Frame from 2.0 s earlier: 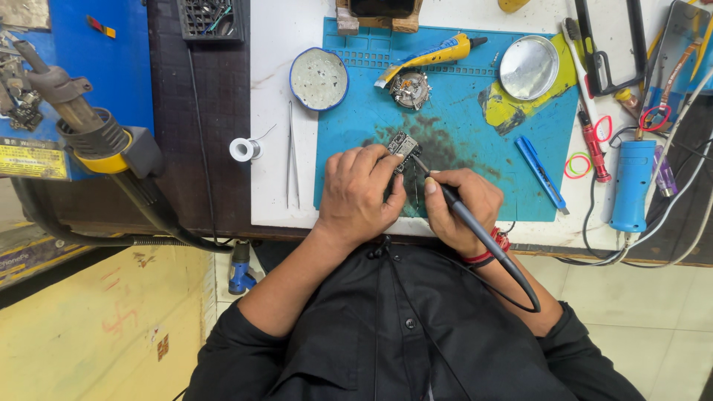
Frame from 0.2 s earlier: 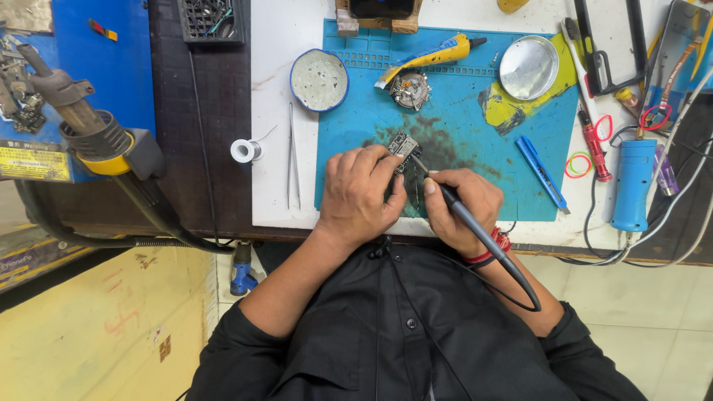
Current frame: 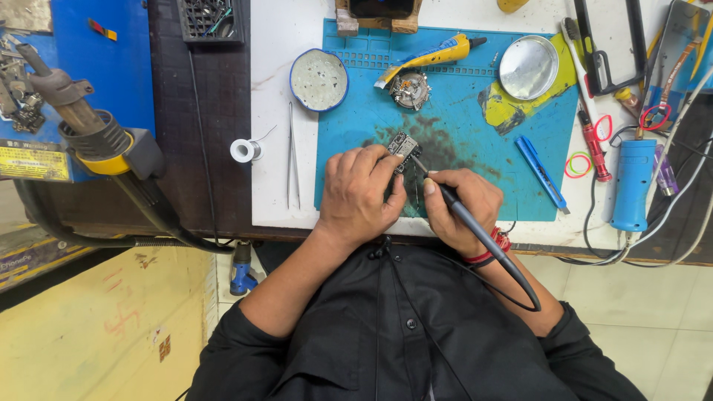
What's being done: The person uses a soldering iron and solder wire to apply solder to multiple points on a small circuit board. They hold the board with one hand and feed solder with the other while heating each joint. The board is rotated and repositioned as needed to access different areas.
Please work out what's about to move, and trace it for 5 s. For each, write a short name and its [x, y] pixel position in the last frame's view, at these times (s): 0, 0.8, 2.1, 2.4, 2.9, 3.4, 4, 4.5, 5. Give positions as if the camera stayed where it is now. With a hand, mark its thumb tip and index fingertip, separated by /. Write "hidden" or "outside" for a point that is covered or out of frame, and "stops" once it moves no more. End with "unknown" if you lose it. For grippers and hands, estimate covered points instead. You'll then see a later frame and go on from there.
small circuit board: [401, 151] [401, 151] [409, 170] stops

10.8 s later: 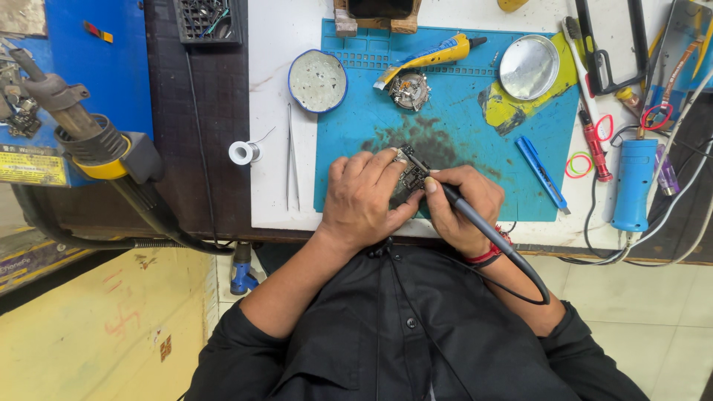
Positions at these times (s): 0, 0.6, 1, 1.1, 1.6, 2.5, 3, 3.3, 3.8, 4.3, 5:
right hand: [430, 178]/[437, 177] [430, 179]/[437, 177] [430, 179]/[437, 177] [430, 179]/[437, 176] [430, 179]/[437, 177] [431, 177]/[438, 177] [439, 177]/[453, 166] [438, 177]/[446, 172] [434, 177]/[442, 175] stops

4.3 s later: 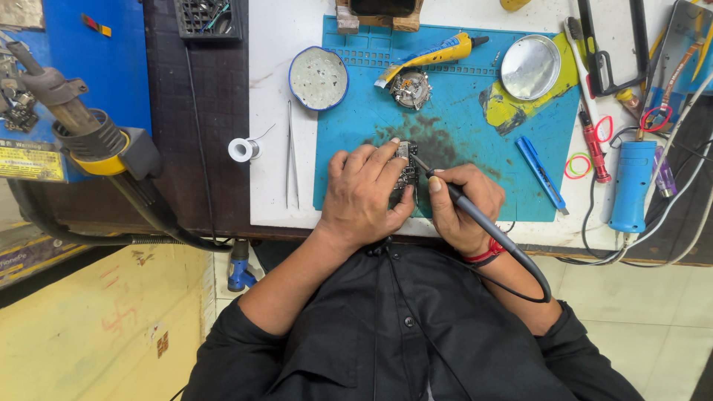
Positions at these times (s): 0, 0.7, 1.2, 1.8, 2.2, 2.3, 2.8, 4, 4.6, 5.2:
grey-handled soldering iron: [469, 206] [469, 206] [469, 206] [468, 207] [467, 208] [468, 207] [469, 207] [471, 205] [454, 207] [431, 220]
metal tweezers: [292, 154] [292, 154] [292, 154] [292, 154] [292, 154] [292, 154] [292, 154] [292, 154] [292, 154] [260, 151]
right hand: [434, 175]/[441, 175] [434, 176]/[441, 176] [433, 177]/[441, 177] [433, 176]/[440, 176] [433, 177]/[440, 177] [433, 177]/[440, 177] [434, 176]/[441, 177] [440, 171]/[445, 171] [424, 169]/[432, 154] [401, 186]/[405, 169]

